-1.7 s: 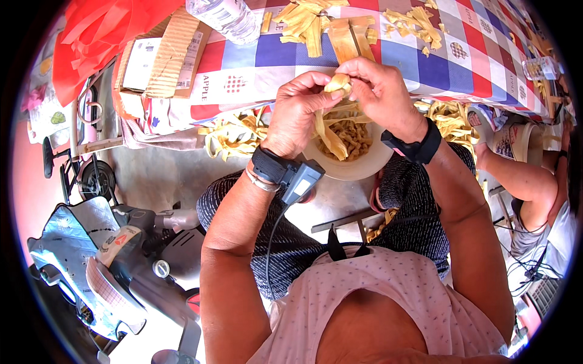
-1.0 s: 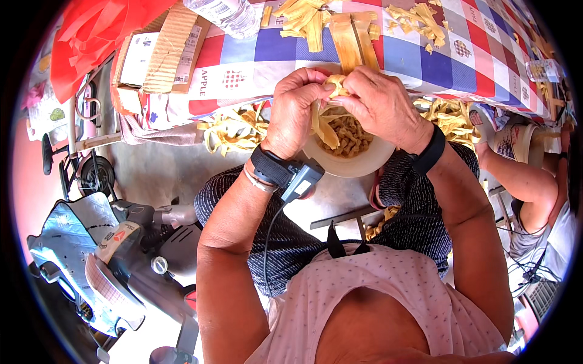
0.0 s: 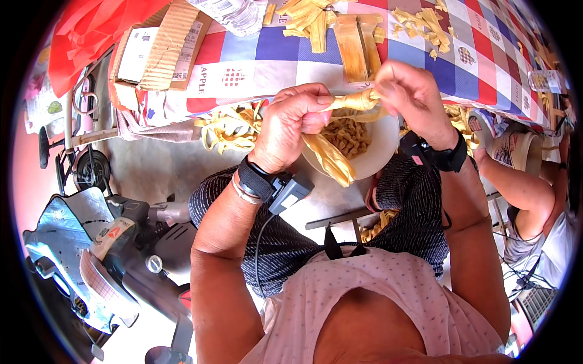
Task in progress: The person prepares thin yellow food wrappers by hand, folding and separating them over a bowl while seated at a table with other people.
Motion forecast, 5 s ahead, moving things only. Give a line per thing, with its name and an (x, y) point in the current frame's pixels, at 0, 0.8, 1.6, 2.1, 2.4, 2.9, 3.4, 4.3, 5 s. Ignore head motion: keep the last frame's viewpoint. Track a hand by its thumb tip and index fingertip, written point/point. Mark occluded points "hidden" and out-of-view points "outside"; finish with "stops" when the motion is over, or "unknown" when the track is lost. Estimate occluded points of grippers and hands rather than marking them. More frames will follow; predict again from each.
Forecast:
yellow tofu skin strip: (344, 102) (344, 104) (308, 81) (355, 96) (352, 100) (349, 79) (333, 81) (340, 99) (353, 94)
left hand: (323, 98)/(325, 109) (331, 106)/(330, 109) (283, 66)/(280, 69) (342, 98)/(342, 107) (338, 104)/(339, 105) (351, 94)/(346, 93) (345, 92)/(335, 89) (338, 105)/(336, 93) (359, 108)/(358, 93)
right hand: (375, 91)/(378, 94) (365, 103)/(366, 99) (338, 113)/(348, 111) (363, 106)/(354, 94) (368, 107)/(362, 95) (366, 94)/(343, 76) (345, 113)/(327, 81) (355, 106)/(341, 86) (372, 89)/(372, 78)

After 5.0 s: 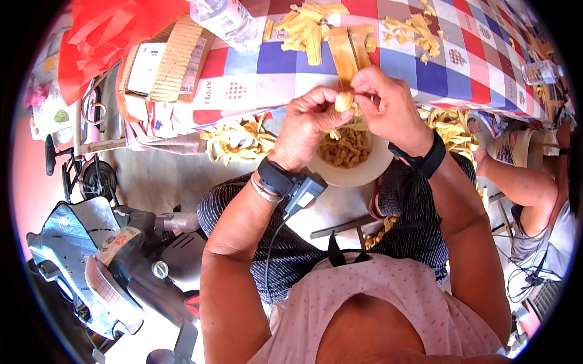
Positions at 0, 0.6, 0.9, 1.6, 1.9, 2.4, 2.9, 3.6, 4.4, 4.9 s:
yellow tofu skin strip: (343, 102) (337, 104) (333, 104) (337, 100) (341, 106) (342, 109) (339, 88) (335, 92) (349, 110) (337, 103)
left hand: (349, 115)/(348, 100) (330, 99)/(331, 97) (330, 103)/(335, 101) (319, 100)/(319, 112) (325, 108)/(330, 113) (319, 113)/(319, 118) (326, 111)/(332, 108) (325, 102)/(333, 113) (329, 115)/(331, 122) (320, 104)/(326, 105)
right hand: (361, 96)/(360, 85) (344, 111)/(352, 106) (335, 117)/(350, 114) (354, 81)/(365, 100) (344, 114)/(344, 103) (343, 113)/(348, 102) (330, 101)/(338, 101) (349, 107)/(355, 105) (344, 123)/(345, 112) (354, 100)/(355, 92)

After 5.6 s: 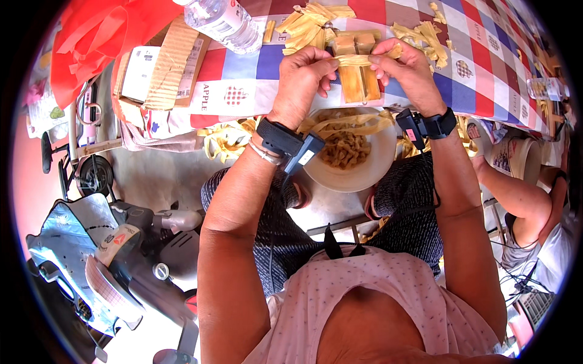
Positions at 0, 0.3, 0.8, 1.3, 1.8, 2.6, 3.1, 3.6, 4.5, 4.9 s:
yellow tofu skin strip: (353, 60) (345, 78) (354, 73) (357, 61) (342, 84) hidden hidden hidden hidden hidden
long yellow tofu skin strip: (342, 124) (342, 124) (342, 124) (342, 124) (342, 124) (321, 126) (318, 126) (355, 155) (357, 146) (346, 127)
left hand: (335, 62)/(334, 62) (334, 76)/(332, 81) (343, 71)/(344, 71) (349, 65)/(347, 60) (334, 82)/(332, 84) (296, 117)/(306, 121) (268, 123)/(274, 125) (326, 165)/(339, 162) (363, 142)/(368, 141) (322, 128)/(318, 135)
right hand: (375, 59)/(375, 55) (374, 69)/(378, 70) (373, 73)/(370, 68) (374, 61)/(369, 57) (388, 60)/(385, 58) (366, 120)/(363, 118) (364, 125)/(360, 118) (368, 184)/(362, 172) (355, 150)/(353, 155) (383, 148)/(381, 145)

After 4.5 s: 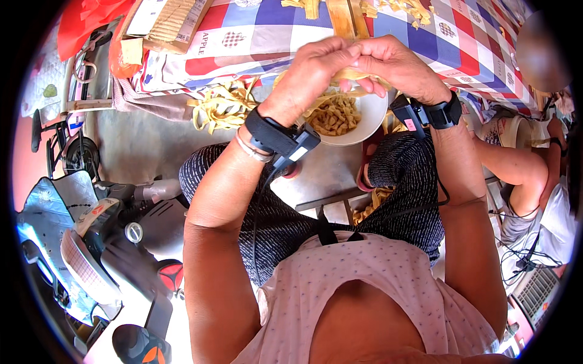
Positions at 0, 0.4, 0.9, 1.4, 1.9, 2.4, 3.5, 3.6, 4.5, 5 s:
long yellow tofu skin strip: (351, 74) (342, 60) (354, 69) (341, 73) (347, 53) (329, 39) (343, 50) (343, 50) (345, 39) (338, 42)
left hand: (358, 49)/(361, 60) (317, 47)/(313, 58) (334, 57)/(327, 67) (336, 62)/(326, 73) (331, 51)/(336, 64) (322, 40)/(333, 39) (330, 55)/(333, 54) (332, 54)/(334, 53) (325, 50)/(328, 56) (323, 47)/(324, 53)
right hand: (350, 62)/(348, 73) (376, 71)/(374, 72) (365, 58)/(361, 68) (358, 76)/(365, 84) (356, 55)/(337, 42) (347, 54)/(331, 35) (352, 54)/(352, 58) (351, 53)/(352, 57) (348, 52)/(349, 41) (355, 46)/(356, 40)

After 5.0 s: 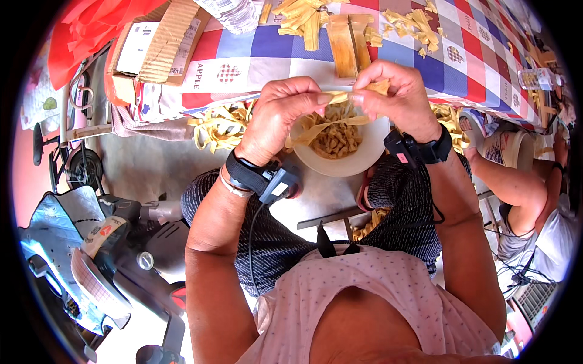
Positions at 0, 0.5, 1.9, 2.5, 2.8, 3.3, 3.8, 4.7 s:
long yellow tofu skin strip: (339, 96) (339, 44) (345, 97) (343, 73) (326, 79) (327, 91) (329, 87) (336, 92)
left hand: (323, 96)/(323, 101) (313, 42)/(310, 52) (337, 92)/(341, 90) (339, 86)/(338, 82) (336, 86)/(320, 80) (326, 93)/(329, 85) (327, 93)/(321, 85) (329, 86)/(338, 88)
right hand: (358, 92)/(359, 86) (370, 44)/(371, 44) (337, 76)/(341, 85) (353, 86)/(338, 69) (341, 107)/(329, 73) (346, 91)/(335, 84) (340, 90)/(333, 70) (337, 97)/(347, 108)

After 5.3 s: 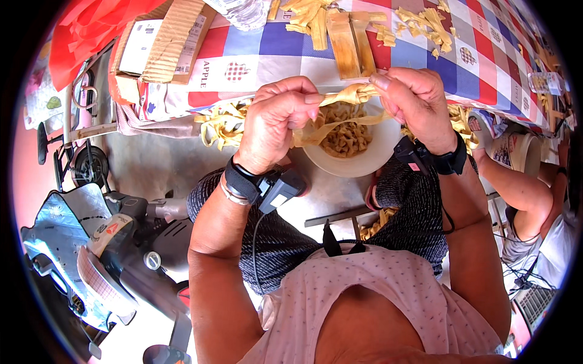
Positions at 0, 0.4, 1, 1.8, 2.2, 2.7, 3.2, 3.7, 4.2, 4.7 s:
long yellow tofu skin strip: (348, 95) (349, 98) (340, 102) (346, 99) (348, 99) (351, 98) (339, 65) (340, 40) (335, 67) (340, 81)
left hand: (313, 94)/(315, 103) (324, 93)/(322, 102) (320, 100)/(323, 109) (357, 109)/(363, 98) (346, 104)/(355, 109) (333, 102)/(333, 116) (320, 65)/(324, 81) (323, 41)/(322, 50) (324, 64)/(323, 72) (335, 81)/(333, 85)
right hand: (377, 79)/(394, 109) (349, 110)/(351, 88) (356, 101)/(358, 97) (348, 85)/(348, 97) (356, 81)/(350, 91) (348, 106)/(351, 98) (376, 56)/(376, 54) (372, 39)/(375, 37) (374, 58)/(384, 57) (368, 69)/(362, 74)

